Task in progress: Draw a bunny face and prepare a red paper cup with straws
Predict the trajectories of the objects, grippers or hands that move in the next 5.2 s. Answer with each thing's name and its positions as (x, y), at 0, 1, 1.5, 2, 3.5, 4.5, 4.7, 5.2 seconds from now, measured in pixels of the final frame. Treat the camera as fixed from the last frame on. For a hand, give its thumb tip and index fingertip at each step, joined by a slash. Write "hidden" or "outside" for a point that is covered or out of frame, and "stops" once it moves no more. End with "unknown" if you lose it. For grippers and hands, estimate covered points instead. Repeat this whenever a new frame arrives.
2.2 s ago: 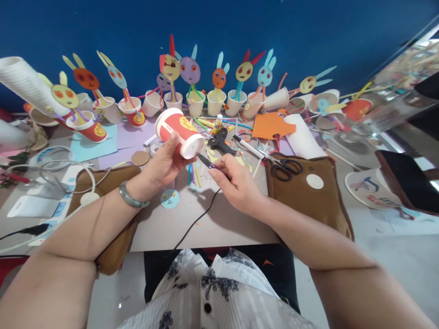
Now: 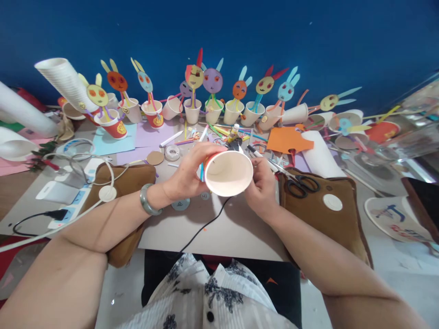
red paper cup: (227, 173) (223, 169) (224, 169) (218, 164) (215, 160) (218, 164) (216, 161) (216, 160)
small purple thread snips: (250, 160) (246, 169) (246, 172) (236, 177) (227, 179) (232, 180) (234, 179) (227, 180)
left hand: (224, 190)/(224, 154) (223, 173)/(229, 167) (227, 170)/(229, 163) (223, 163)/(222, 154) (216, 163)/(211, 142) (222, 169)/(215, 146) (221, 165)/(211, 143) (220, 165)/(211, 142)
right hand: (239, 166)/(246, 168) (231, 174)/(246, 170) (232, 176)/(244, 172) (234, 179)/(234, 179) (225, 179)/(226, 187) (231, 178)/(230, 185) (233, 179)/(232, 186) (225, 181)/(224, 189)

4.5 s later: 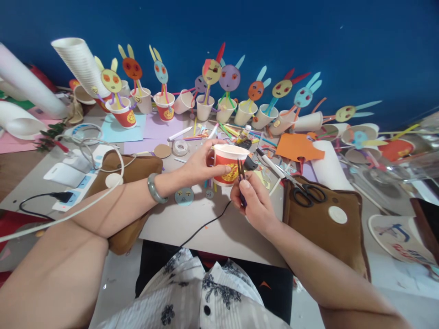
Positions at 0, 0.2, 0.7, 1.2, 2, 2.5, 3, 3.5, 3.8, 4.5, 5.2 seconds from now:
right hand: (242, 178)/(239, 186) (244, 180)/(241, 187) (236, 181)/(232, 189) (238, 179)/(235, 188) (241, 180)/(236, 188) (235, 182)/(233, 191) stops

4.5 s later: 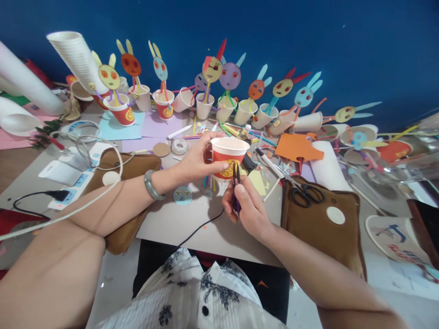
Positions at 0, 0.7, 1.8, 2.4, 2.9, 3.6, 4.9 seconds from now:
small purple thread snips: (236, 183) (234, 183) (238, 183) (239, 184) (235, 185) (237, 184) (240, 174)
right hand: (237, 182)/(232, 192) (234, 182)/(230, 191) (238, 183)/(231, 188) (238, 183)/(231, 188) (234, 183)/(231, 192) (237, 186)/(232, 190) (236, 180)/(239, 183)

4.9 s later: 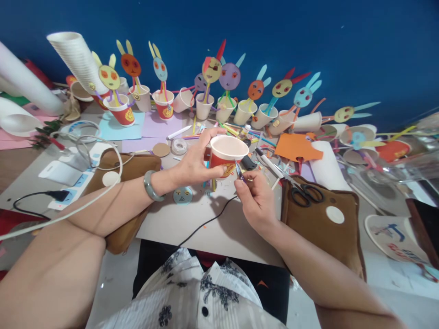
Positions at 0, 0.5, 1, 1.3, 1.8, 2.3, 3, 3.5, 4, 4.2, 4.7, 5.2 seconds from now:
small purple thread snips: (239, 174) (238, 172) (237, 171) (237, 172) (237, 173) (231, 180) stops
left hand: (225, 169)/(227, 136) (224, 167)/(214, 158) (230, 163)/(221, 160) (229, 161)/(222, 160) (224, 150)/(221, 156) (224, 153)/(225, 158) (214, 152)/(221, 154) (217, 152)/(224, 155) (217, 155)/(224, 153) stops
right hand: (236, 179)/(239, 183) (234, 177)/(239, 182) (233, 176)/(238, 181) (232, 176)/(237, 181) (233, 178)/(237, 183) (228, 182)/(229, 188) stops

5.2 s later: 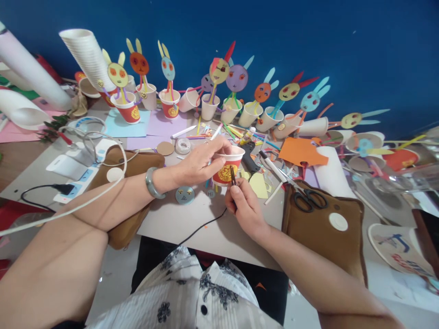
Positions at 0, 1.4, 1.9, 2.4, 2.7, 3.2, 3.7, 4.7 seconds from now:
left hand: (222, 159)/(229, 157) (221, 158)/(227, 156) (225, 163)/(229, 163) (220, 156)/(225, 154) (221, 157)/(226, 156) (225, 165)/(231, 164) (229, 167)/(231, 166) (227, 164)/(226, 166)

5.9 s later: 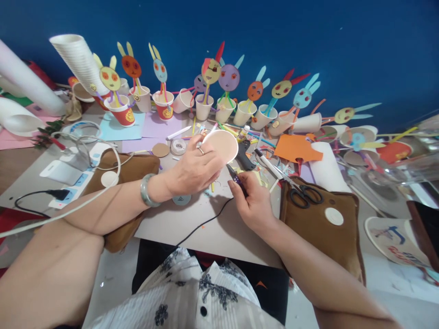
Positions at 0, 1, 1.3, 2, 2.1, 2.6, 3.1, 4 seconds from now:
red paper cup: (219, 151) (219, 153) (221, 151) (221, 151) (221, 151) (221, 151) (221, 152) (223, 159)
left hand: (218, 165)/(217, 168) (217, 166)/(219, 170) (218, 168)/(223, 171) (219, 168)/(222, 173) (219, 168)/(222, 174) (219, 170)/(224, 175) (221, 166)/(222, 170) (226, 161)/(222, 161)

